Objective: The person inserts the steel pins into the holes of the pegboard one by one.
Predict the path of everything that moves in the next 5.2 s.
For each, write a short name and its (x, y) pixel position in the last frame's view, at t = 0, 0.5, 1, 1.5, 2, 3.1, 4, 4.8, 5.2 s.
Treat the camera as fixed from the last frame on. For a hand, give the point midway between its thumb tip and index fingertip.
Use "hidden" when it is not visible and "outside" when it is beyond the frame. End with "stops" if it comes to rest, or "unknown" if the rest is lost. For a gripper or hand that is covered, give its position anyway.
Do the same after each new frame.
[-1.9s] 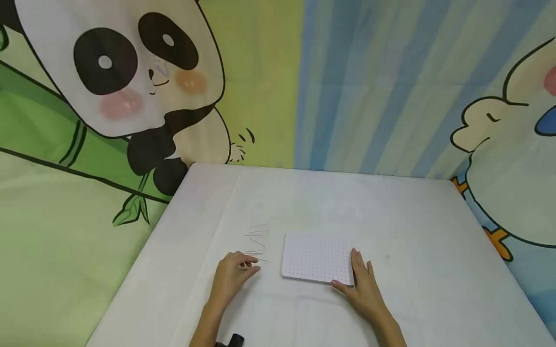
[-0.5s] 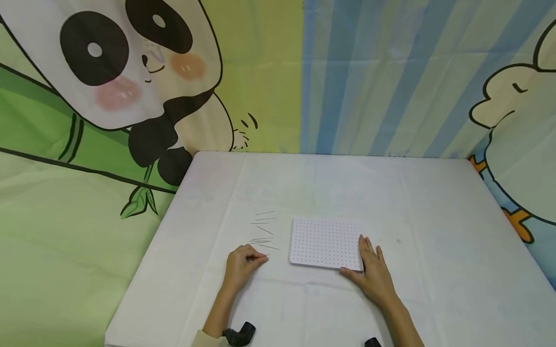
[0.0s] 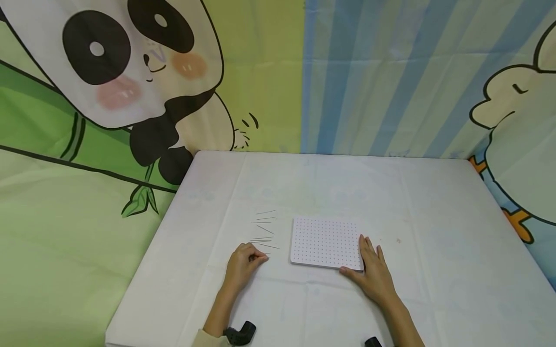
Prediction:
thin steel pin: (264, 254) (272, 248) (293, 243) (303, 253) stops
left hand: (263, 260) (270, 250) (291, 245) (300, 252) (299, 252) (300, 257) (265, 250) (263, 255) (263, 255)

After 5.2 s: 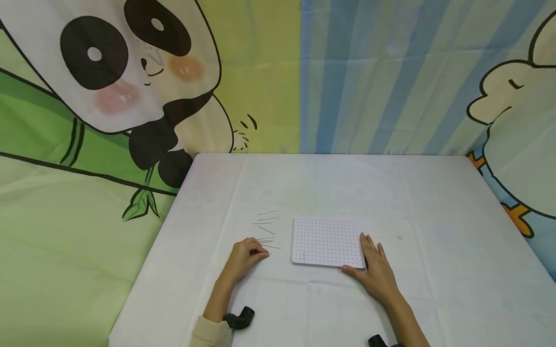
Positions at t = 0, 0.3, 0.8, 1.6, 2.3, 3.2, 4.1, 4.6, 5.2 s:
thin steel pin: (264, 254) (264, 253) (265, 254) (264, 254) (265, 254) (275, 244) (304, 251) stops
left hand: (265, 256) (265, 256) (265, 256) (265, 257) (266, 256) (272, 245) (301, 250) stops

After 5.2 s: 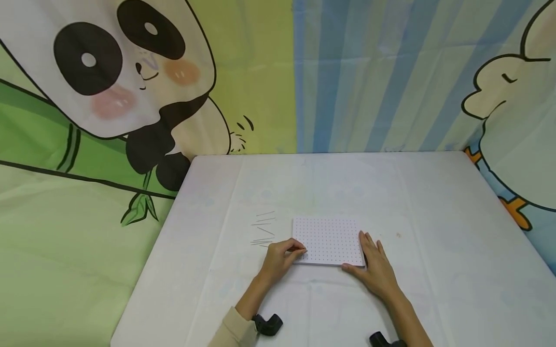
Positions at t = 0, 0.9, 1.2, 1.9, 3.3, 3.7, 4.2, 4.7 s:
thin steel pin: (271, 248) (271, 248) (271, 248) (271, 248) (272, 246) (271, 236) (276, 239) (300, 245)
left hand: (303, 252) (303, 252) (303, 251) (272, 243) (273, 247) (269, 237) (274, 239) (296, 241)

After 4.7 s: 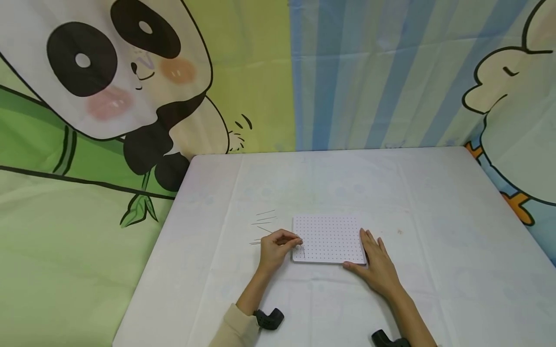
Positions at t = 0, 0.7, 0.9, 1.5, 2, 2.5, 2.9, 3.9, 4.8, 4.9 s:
thin steel pin: hidden (264, 241) (264, 241) (264, 241) (264, 241) (266, 240) (267, 241) (267, 241) (286, 241) (287, 241)
left hand: (296, 240) (302, 246) (303, 246) (290, 239) (265, 242) (265, 243) (265, 244) (266, 244) (284, 244) (284, 244)

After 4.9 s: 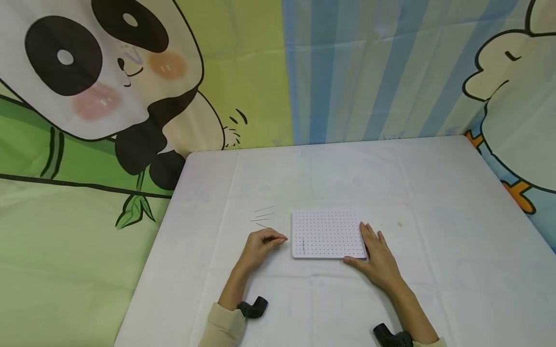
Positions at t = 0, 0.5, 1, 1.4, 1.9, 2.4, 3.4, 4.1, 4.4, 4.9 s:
thin steel pin: (285, 239) (290, 235) (302, 236) stops
left hand: (283, 241) (288, 233) (298, 232) (299, 233) (302, 236) (303, 238) (269, 230) (264, 238) stops

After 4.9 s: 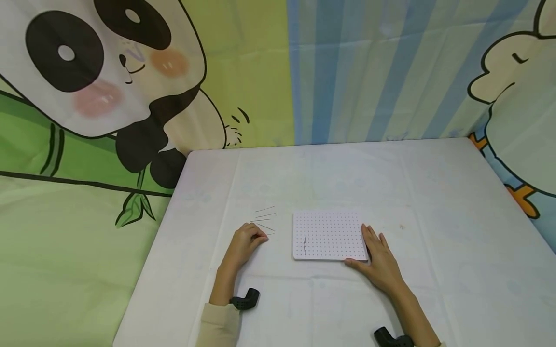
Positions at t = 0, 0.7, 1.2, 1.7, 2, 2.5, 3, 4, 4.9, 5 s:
thin steel pin: (264, 237) (275, 231) (283, 230) (304, 232) (305, 233) stops
left hand: (264, 239) (273, 234) (282, 229) (301, 231) (303, 231) (304, 234) (305, 237) (267, 230) (269, 235) (269, 235)

